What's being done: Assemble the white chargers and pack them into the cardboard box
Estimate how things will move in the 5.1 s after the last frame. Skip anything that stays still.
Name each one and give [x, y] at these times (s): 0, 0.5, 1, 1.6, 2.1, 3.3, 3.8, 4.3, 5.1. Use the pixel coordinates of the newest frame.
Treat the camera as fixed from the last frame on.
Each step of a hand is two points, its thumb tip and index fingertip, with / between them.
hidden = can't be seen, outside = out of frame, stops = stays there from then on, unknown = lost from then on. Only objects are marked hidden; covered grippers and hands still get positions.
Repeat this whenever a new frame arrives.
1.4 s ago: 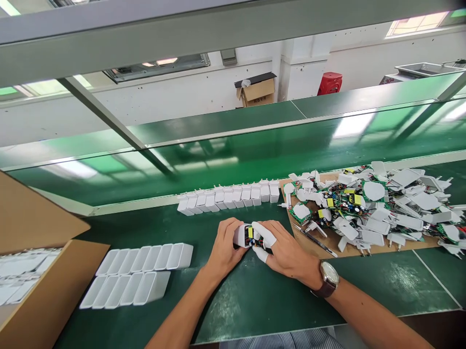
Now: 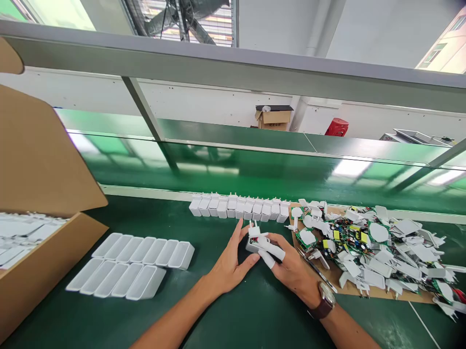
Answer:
white charger casing: [253, 245] [255, 249] [253, 247] [258, 245] [259, 249] [254, 253] [256, 251] [158, 195] [195, 203]
pair of white chargers: [199, 207] [199, 207] [199, 207] [199, 207] [199, 207] [199, 207] [199, 207] [199, 207] [210, 204]
left hand: [253, 253]/[241, 219] [256, 256]/[253, 229] [251, 248]/[254, 238] [262, 263]/[252, 230] [263, 261]/[254, 233] [260, 263]/[254, 256] [260, 266]/[254, 258] [174, 203]/[161, 196] [202, 215]/[209, 195]
right hand: [265, 253]/[256, 243] [264, 257]/[254, 245] [261, 255]/[252, 243] [265, 245]/[257, 240] [264, 243]/[254, 244] [253, 270]/[256, 233] [257, 264]/[256, 234] [256, 258]/[250, 247] [250, 251]/[243, 246]

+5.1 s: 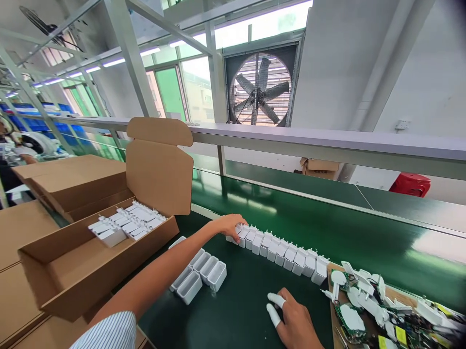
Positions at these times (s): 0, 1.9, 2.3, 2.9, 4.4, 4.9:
pair of white chargers: [246, 238] [98, 230] hidden hidden hidden hidden
pair of white chargers: [261, 244] [261, 244] [261, 244] [260, 246] [101, 243] hidden
left hand: [238, 246]/[246, 229] [125, 249]/[109, 227] [138, 213]/[126, 203] [254, 259]/[262, 238] [121, 251]/[119, 235] [117, 251]/[113, 250]

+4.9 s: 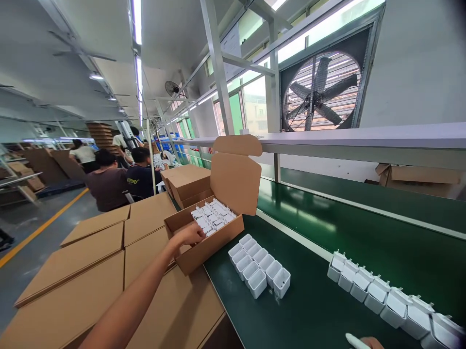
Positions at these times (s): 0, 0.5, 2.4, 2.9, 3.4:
pair of white chargers: [341, 273] [341, 273] [189, 219] hidden hidden

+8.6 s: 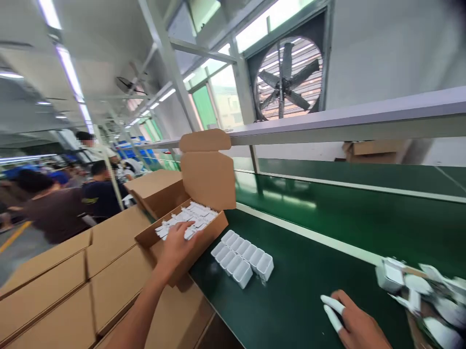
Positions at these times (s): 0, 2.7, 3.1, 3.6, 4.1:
left hand: [197, 231]/[193, 225] [217, 241]/[216, 231] [264, 273]/[263, 272] [229, 269]/[222, 231] [226, 264]/[225, 226]
right hand: [333, 314]/[322, 308] [342, 325]/[327, 307] [339, 319]/[328, 308] [319, 311]/[311, 293] [257, 270]/[268, 239]

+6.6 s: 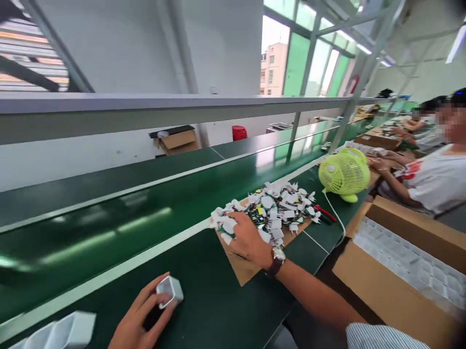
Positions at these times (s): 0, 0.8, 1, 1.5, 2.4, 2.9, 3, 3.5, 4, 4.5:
white charger casing: hidden [153, 305] [150, 306] [139, 307] [141, 302] [138, 305] [136, 308] [120, 306] [119, 309] [118, 315]
circuit board with white plug cap: hidden [223, 230] [219, 231] [193, 289] [175, 294] [160, 285] [160, 286] [155, 298] [157, 298] [177, 275]
right hand: [227, 236]/[224, 232] [231, 238]/[224, 238] [220, 235]/[213, 224] [182, 283]/[183, 271] [193, 291]/[172, 281] [184, 282]/[163, 269] [184, 284]/[164, 269] [181, 295]/[161, 275] [178, 297]/[162, 275] [183, 281]/[186, 255]

